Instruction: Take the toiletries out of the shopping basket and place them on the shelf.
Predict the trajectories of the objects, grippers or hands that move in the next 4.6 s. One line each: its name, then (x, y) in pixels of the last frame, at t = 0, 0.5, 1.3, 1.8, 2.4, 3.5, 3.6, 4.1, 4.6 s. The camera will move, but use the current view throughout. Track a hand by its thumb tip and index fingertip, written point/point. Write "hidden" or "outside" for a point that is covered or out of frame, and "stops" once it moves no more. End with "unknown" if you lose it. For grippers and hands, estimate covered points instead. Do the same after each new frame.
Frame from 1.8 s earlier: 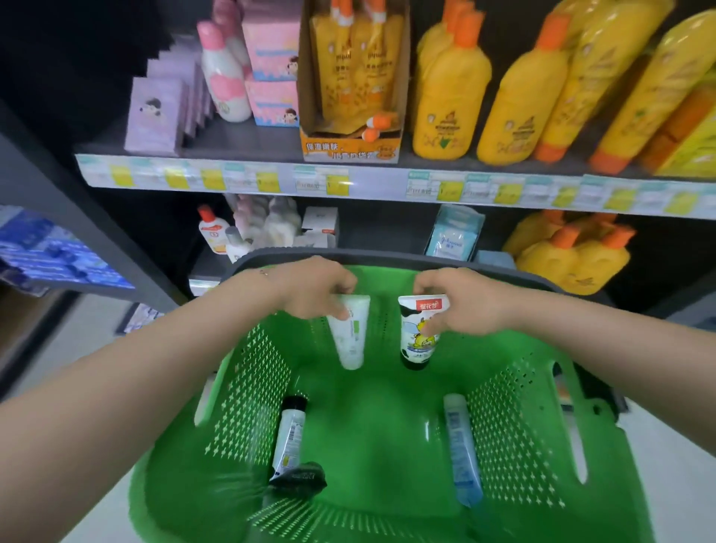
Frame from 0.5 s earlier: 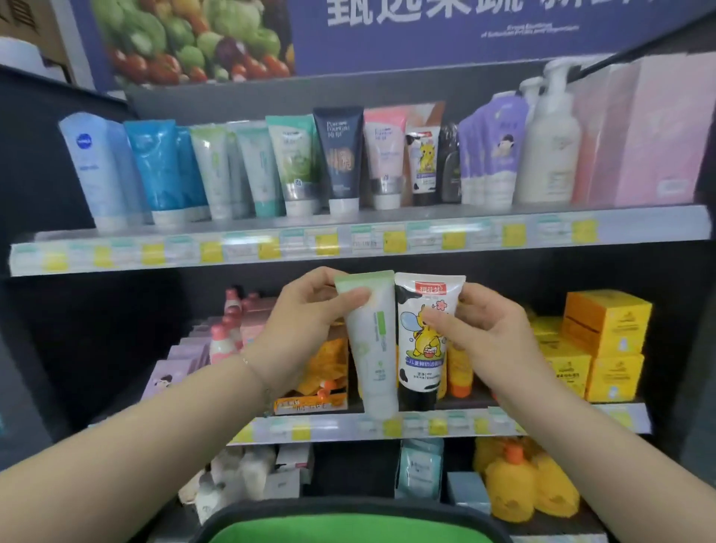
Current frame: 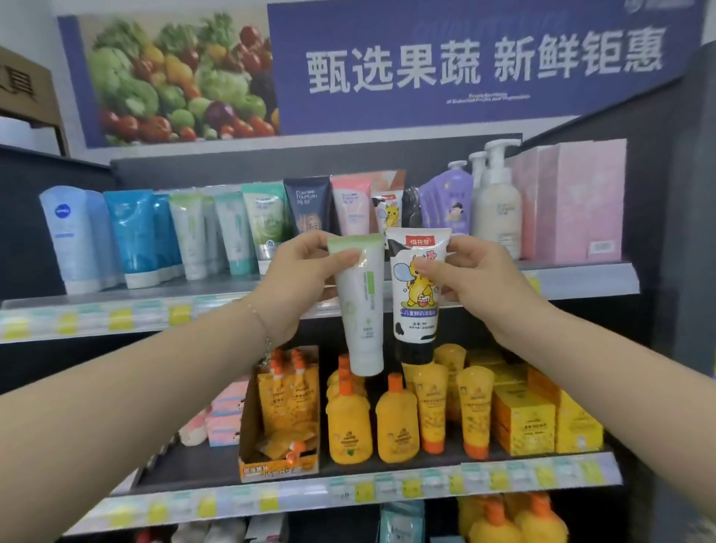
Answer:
white and pale green tube: (360, 302) (370, 232) (359, 211) (360, 210) (356, 212) (349, 219) (348, 218) (334, 219) (298, 211)
cow-print tube with black cap: (416, 294) (421, 225) (398, 208) (393, 216) (394, 218) stops
left hand: (356, 252)/(353, 250) (369, 180)/(362, 178) (358, 165)/(352, 164) (358, 166)/(354, 166) (354, 172)/(348, 171) (346, 179)/(340, 177) (345, 177)/(339, 177) (328, 175)/(324, 175) (295, 167)/(288, 166)
right hand: (415, 258)/(414, 245) (418, 188)/(419, 155) (394, 162)/(396, 161) (393, 169)/(394, 173) (404, 171)/(398, 173) (389, 182)/(392, 182) (381, 188)/(388, 188) (346, 231)/(348, 212) (294, 222)/(307, 208)

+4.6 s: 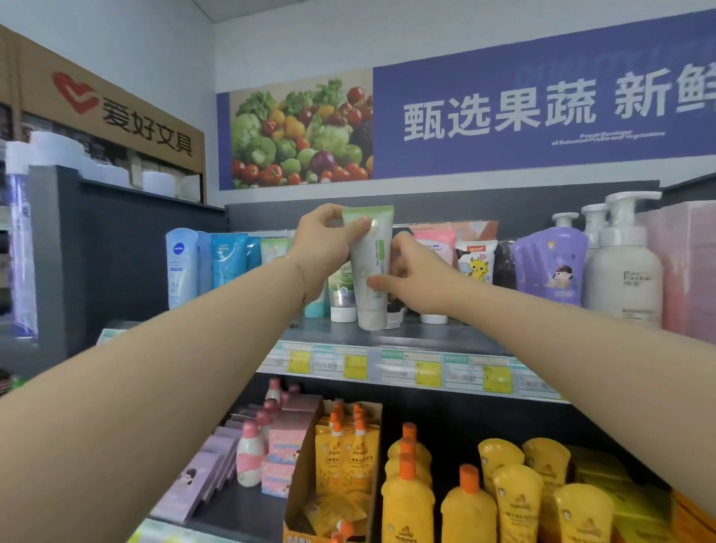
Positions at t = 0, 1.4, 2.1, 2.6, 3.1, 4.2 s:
white and pale green tube: (370, 266) (296, 268) (292, 266) (290, 266) stops
left hand: (371, 222)/(365, 220) (242, 291)/(259, 291) (249, 299)/(257, 295) (249, 297)/(248, 294) (248, 298)/(251, 286) outside
right hand: (366, 277)/(381, 262) (257, 279)/(273, 272) (253, 295)/(270, 283) (260, 288)/(274, 282) (246, 269)/(261, 256) outside

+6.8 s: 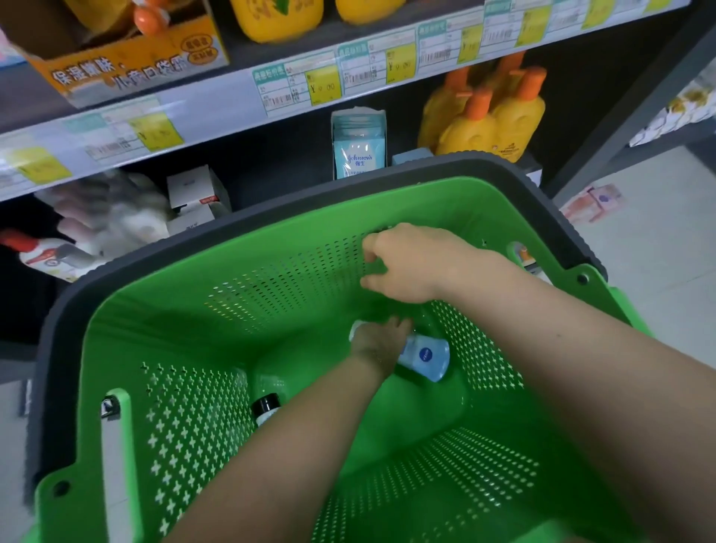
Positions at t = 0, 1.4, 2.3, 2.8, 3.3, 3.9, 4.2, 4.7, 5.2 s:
cow-print tube with black cap: (266, 412) (266, 412) (266, 412) (284, 421) (346, 357) (349, 328) (357, 297) (279, 143) hidden
light blue Nivea tube: (409, 350) (272, 320) (230, 311) (235, 314) (247, 321) (253, 328) (232, 310) hidden hidden
left hand: (382, 347)/(395, 323) (296, 315)/(269, 290) (258, 310)/(220, 301) (263, 313)/(218, 303) (272, 319)/(229, 309) (274, 317)/(243, 309) (262, 293)/(231, 287) (131, 148)/(127, 97) unknown
right hand: (358, 277)/(367, 257) (332, 314)/(354, 287) (295, 416)/(261, 428) (309, 400)/(291, 391) (324, 367)/(327, 352) (334, 351)/(331, 331) (336, 328)/(339, 299) (254, 142)/(235, 133) unknown

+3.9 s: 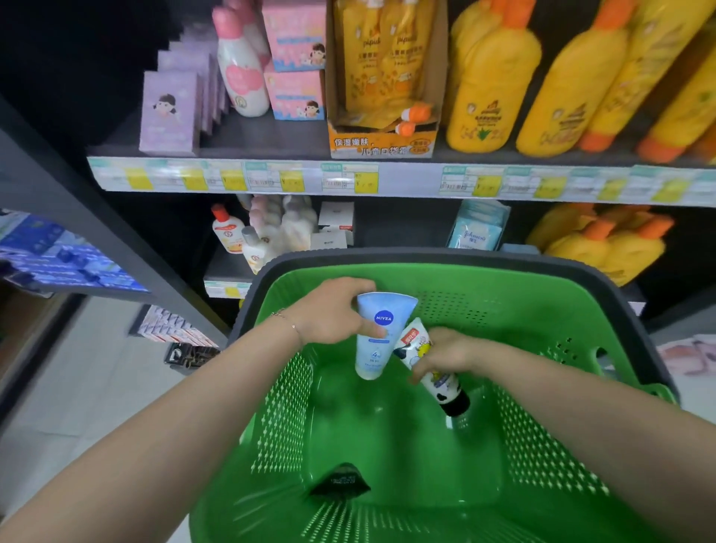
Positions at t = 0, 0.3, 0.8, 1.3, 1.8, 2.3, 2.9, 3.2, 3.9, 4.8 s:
cow-print tube with black cap: (431, 367) (458, 342) (475, 230) outside outside outside outside outside outside outside
light blue Nivea tube: (380, 333) (387, 313) (397, 215) outside hidden hidden hidden hidden hidden hidden
left hand: (387, 332)/(368, 317) (394, 311)/(375, 298) (398, 205)/(403, 179) outside unknown
right hand: (408, 382)/(408, 366) (428, 360)/(433, 340) (457, 220)/(446, 211) outside unknown

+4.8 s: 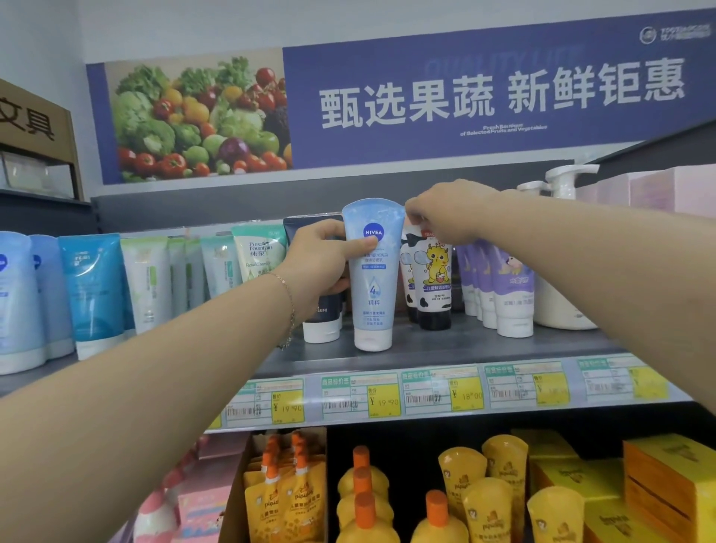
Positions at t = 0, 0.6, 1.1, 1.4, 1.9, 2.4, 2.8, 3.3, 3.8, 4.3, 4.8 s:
light blue Nivea tube: (374, 273) (361, 258) (296, 266) (215, 275) (65, 274) outside outside outside stops
left hand: (378, 237)/(369, 236) (366, 217)/(355, 220) (298, 222)/(287, 223) (213, 238)/(197, 236) (57, 318)/(47, 255) outside outside outside outside (6, 433)/(21, 392) outside
right hand: (435, 221)/(421, 221) (418, 222)/(405, 220) (288, 280)/(303, 268) (207, 287)/(239, 263) (59, 286)/(100, 264) outside outside outside outside/(11, 326) (12, 419)/(55, 395) outside

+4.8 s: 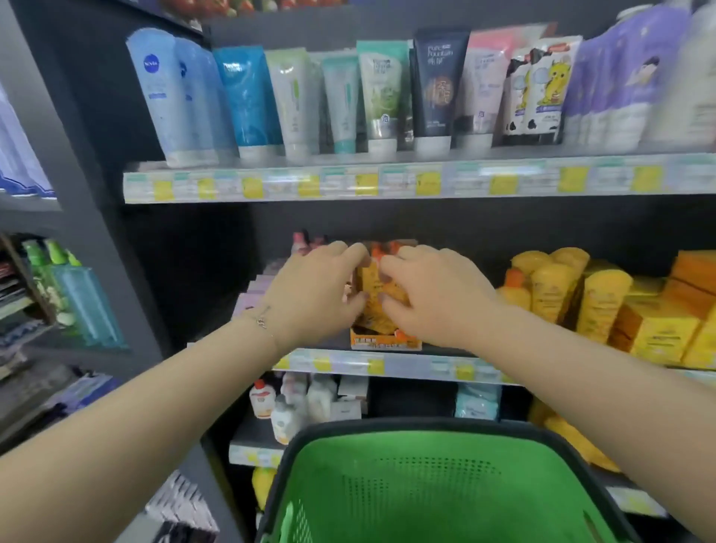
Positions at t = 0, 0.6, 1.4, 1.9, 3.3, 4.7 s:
dark navy Pure Fountain tube: hidden outside outside outside (419, 520) (425, 227)
left hand: (371, 288)/(368, 261) (401, 434)/(399, 413) outside outside (395, 477)/(403, 492) (417, 246)/(407, 231)
right hand: (371, 282)/(371, 266) (403, 422)/(406, 411) (427, 535)/(429, 517) outside outside/(416, 501) (428, 215)/(442, 214)

